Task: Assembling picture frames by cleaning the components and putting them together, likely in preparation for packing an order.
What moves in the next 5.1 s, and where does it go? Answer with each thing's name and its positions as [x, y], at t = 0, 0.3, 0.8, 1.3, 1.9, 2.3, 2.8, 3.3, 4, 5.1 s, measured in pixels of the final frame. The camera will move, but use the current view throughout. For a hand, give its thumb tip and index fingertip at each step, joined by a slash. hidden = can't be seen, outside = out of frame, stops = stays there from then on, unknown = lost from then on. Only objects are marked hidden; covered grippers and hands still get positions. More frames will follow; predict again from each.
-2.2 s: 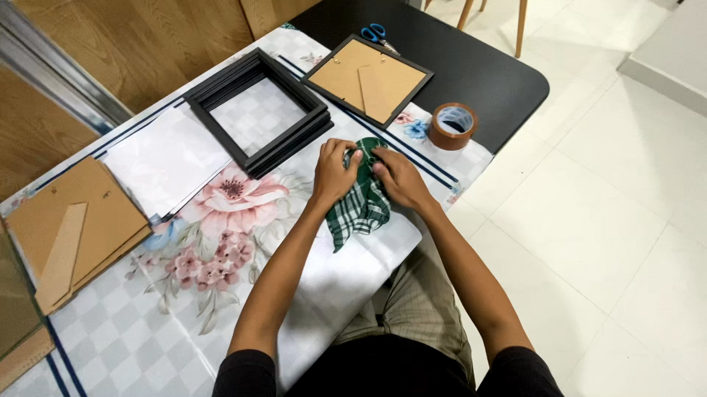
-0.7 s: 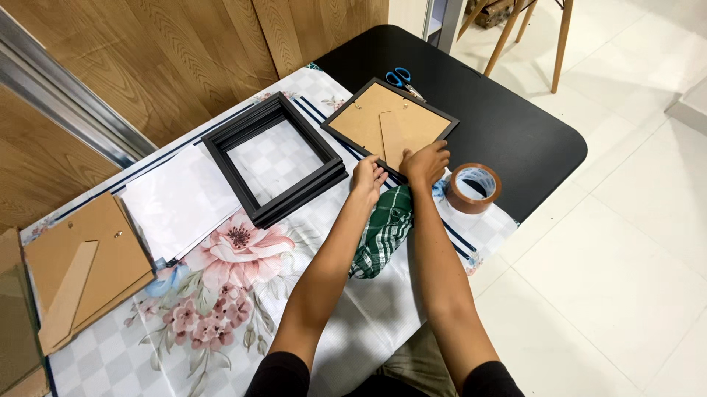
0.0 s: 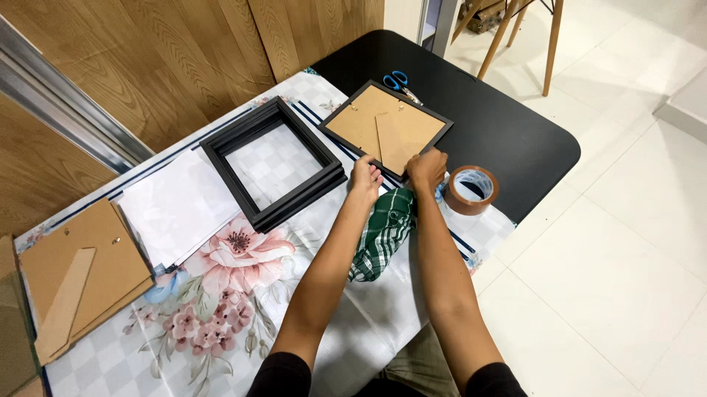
green plaid cloth: [383, 234] [383, 234] [383, 234] [383, 234] [383, 234] [383, 234] [383, 234] [383, 234] [182, 336] [141, 370]
black picture frame: [387, 131] [385, 131] [385, 131] [389, 130] [290, 204] [202, 317] [189, 343] [189, 343] [194, 346] [186, 345]
brown backing board with stand: [387, 131] [385, 131] [385, 131] [389, 130] [290, 204] [201, 317] [189, 343] [189, 343] [192, 348] [189, 342]
left hand: [376, 154]/[369, 162] [377, 155]/[371, 162] [384, 166]/[369, 162] [378, 174]/[357, 163] [266, 257]/[249, 253] [164, 375]/[155, 370] outside/[143, 396] outside [147, 382]/[132, 372] outside/[97, 384]
right hand: [418, 158]/[435, 150] [416, 158]/[429, 156] [415, 158]/[429, 155] [409, 167]/[421, 163] [357, 231]/[369, 216] [279, 312]/[279, 298] [256, 344]/[261, 327] [265, 333]/[274, 309] [211, 327]/[188, 318] [150, 364]/[115, 363]

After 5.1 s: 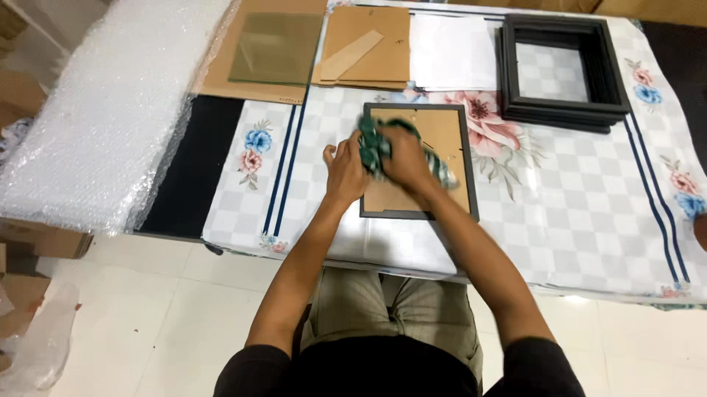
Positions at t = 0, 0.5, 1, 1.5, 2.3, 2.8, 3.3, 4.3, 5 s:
green plaid cloth: [387, 149] [400, 207] [458, 185] [475, 173] [413, 206] [460, 177] [409, 122] [532, 176] [542, 180]
left hand: [359, 162]/[359, 134] [376, 162]/[380, 145] [378, 160]/[381, 153] [374, 182]/[390, 174] [398, 156]/[405, 147] [366, 143]/[394, 154] [395, 173]/[392, 160] [397, 152]/[388, 142] [458, 156]/[469, 149]
right hand: [388, 151]/[372, 131] [404, 215]/[384, 192] [460, 200]/[453, 179] [489, 189]/[490, 165] [404, 196]/[394, 185] [465, 183]/[468, 157] [419, 112]/[414, 103] [525, 176]/[537, 157] [472, 153]/[490, 153]

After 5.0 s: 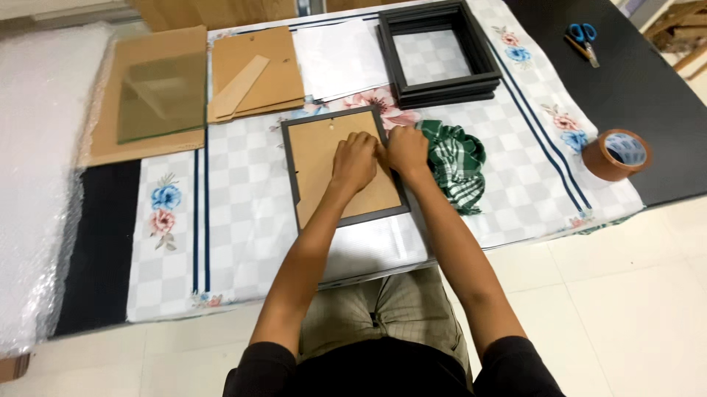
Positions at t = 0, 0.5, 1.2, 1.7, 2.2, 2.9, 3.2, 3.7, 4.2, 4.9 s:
left hand: [364, 154]/[372, 145] [363, 148]/[373, 140] [357, 149]/[367, 140] [317, 140]/[316, 128] [316, 139]/[316, 127] [268, 149]/[273, 139] [279, 184]/[278, 174] [280, 186]/[279, 174] [279, 186]/[277, 173] [337, 187]/[328, 158]
right hand: [378, 147]/[394, 142] [382, 131]/[384, 135] [379, 132]/[381, 136] [326, 125]/[325, 123] [325, 126]/[331, 122] [303, 153]/[304, 151] [286, 176]/[293, 173] [289, 182]/[291, 176] [282, 177]/[285, 174] [350, 216]/[351, 212]

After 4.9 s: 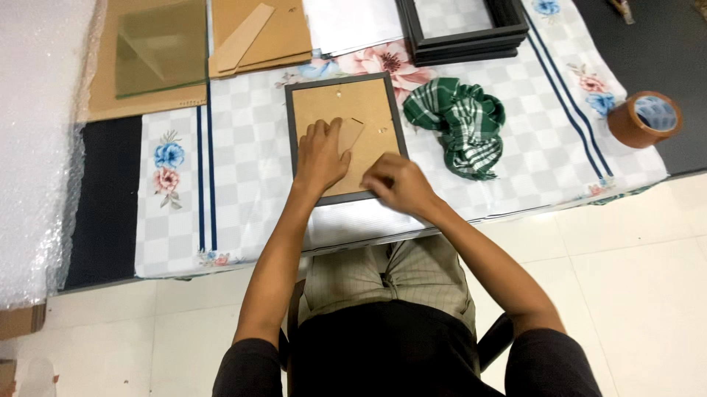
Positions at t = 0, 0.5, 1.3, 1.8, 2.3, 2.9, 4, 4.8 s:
green plaid cloth: [461, 122] [461, 122] [461, 122] [461, 122] [461, 122] [461, 122] [461, 122] [480, 116]
brown backing board with stand: [347, 138] [347, 138] [347, 138] [347, 138] [347, 138] [347, 138] [337, 104] [397, 96]
left hand: [349, 153]/[340, 122] [349, 156]/[337, 119] [348, 158]/[335, 124] [346, 157]/[332, 124] [346, 158]/[332, 124] [346, 158]/[336, 134] [337, 130]/[327, 108] [342, 125]/[352, 120]
right hand: [363, 183]/[364, 180] [391, 138]/[395, 132] [392, 121]/[394, 120] [387, 116]/[392, 115] [336, 85]/[333, 80] [315, 100]/[317, 92] [381, 94]/[374, 94] [488, 125]/[497, 94]

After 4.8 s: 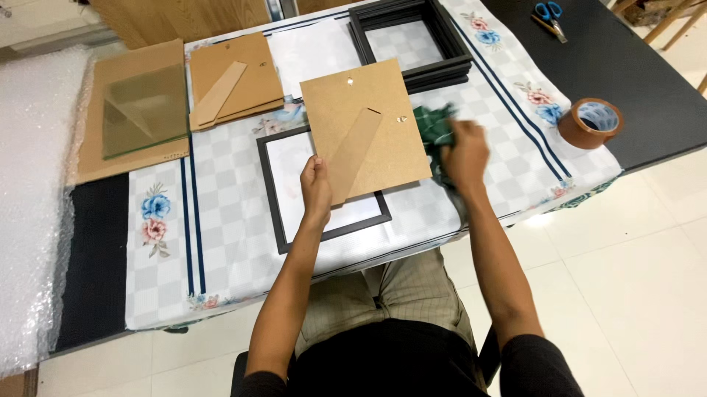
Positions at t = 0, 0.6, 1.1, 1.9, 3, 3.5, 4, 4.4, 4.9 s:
green plaid cloth: [440, 141] [353, 139] [378, 93] [427, 152] [322, 156] [324, 168] [288, 151] [277, 150] [352, 123]
brown backing board with stand: [365, 131] [366, 123] [374, 143] [358, 124] [359, 118] [327, 113] [339, 121] [330, 123] [315, 124]
left hand: [317, 163]/[326, 158] [327, 159]/[340, 154] [335, 168]/[343, 177] [311, 162]/[319, 153] [313, 177]/[334, 169] [295, 170]/[315, 157] [298, 178]/[318, 174] [291, 179]/[312, 171] [290, 181]/[309, 173]
right hand: [446, 149]/[448, 121] [354, 169]/[355, 148] [367, 99]/[373, 65] [403, 116]/[413, 120] [328, 152]/[321, 135] [335, 174]/[325, 155] [299, 165]/[286, 142] [296, 152]/[275, 135] [354, 139]/[348, 113]

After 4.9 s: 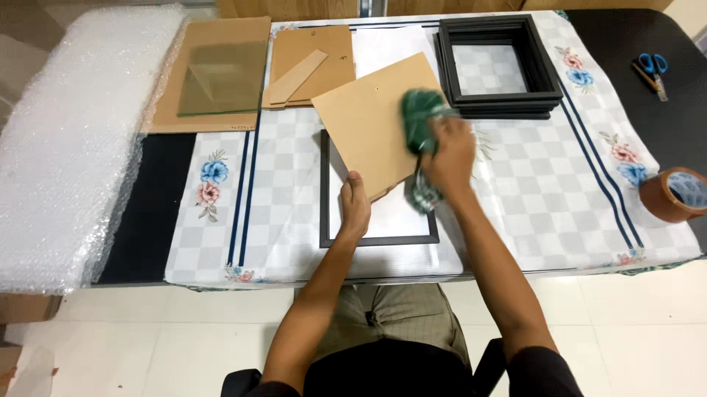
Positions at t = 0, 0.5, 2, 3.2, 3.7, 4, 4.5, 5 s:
green plaid cloth: [422, 132] [364, 129] [493, 117] [461, 181] [470, 179] stops
brown backing board with stand: [382, 125] [411, 131] [423, 117] [378, 132] [364, 110] [349, 74] [320, 69] [314, 71]
left hand: [344, 176]/[363, 172] [357, 180]/[373, 182] [379, 170]/[387, 141] [365, 180]/[366, 175] [360, 166]/[334, 157] [320, 133]/[291, 118] [299, 125]/[287, 107] [290, 126]/[283, 112]
right hand: [420, 149]/[421, 121] [372, 147]/[361, 131] [467, 125]/[480, 117] [448, 186]/[483, 164] [409, 158]/[407, 150] [399, 106]/[396, 102] [363, 91]/[360, 91] [354, 97]/[360, 94]

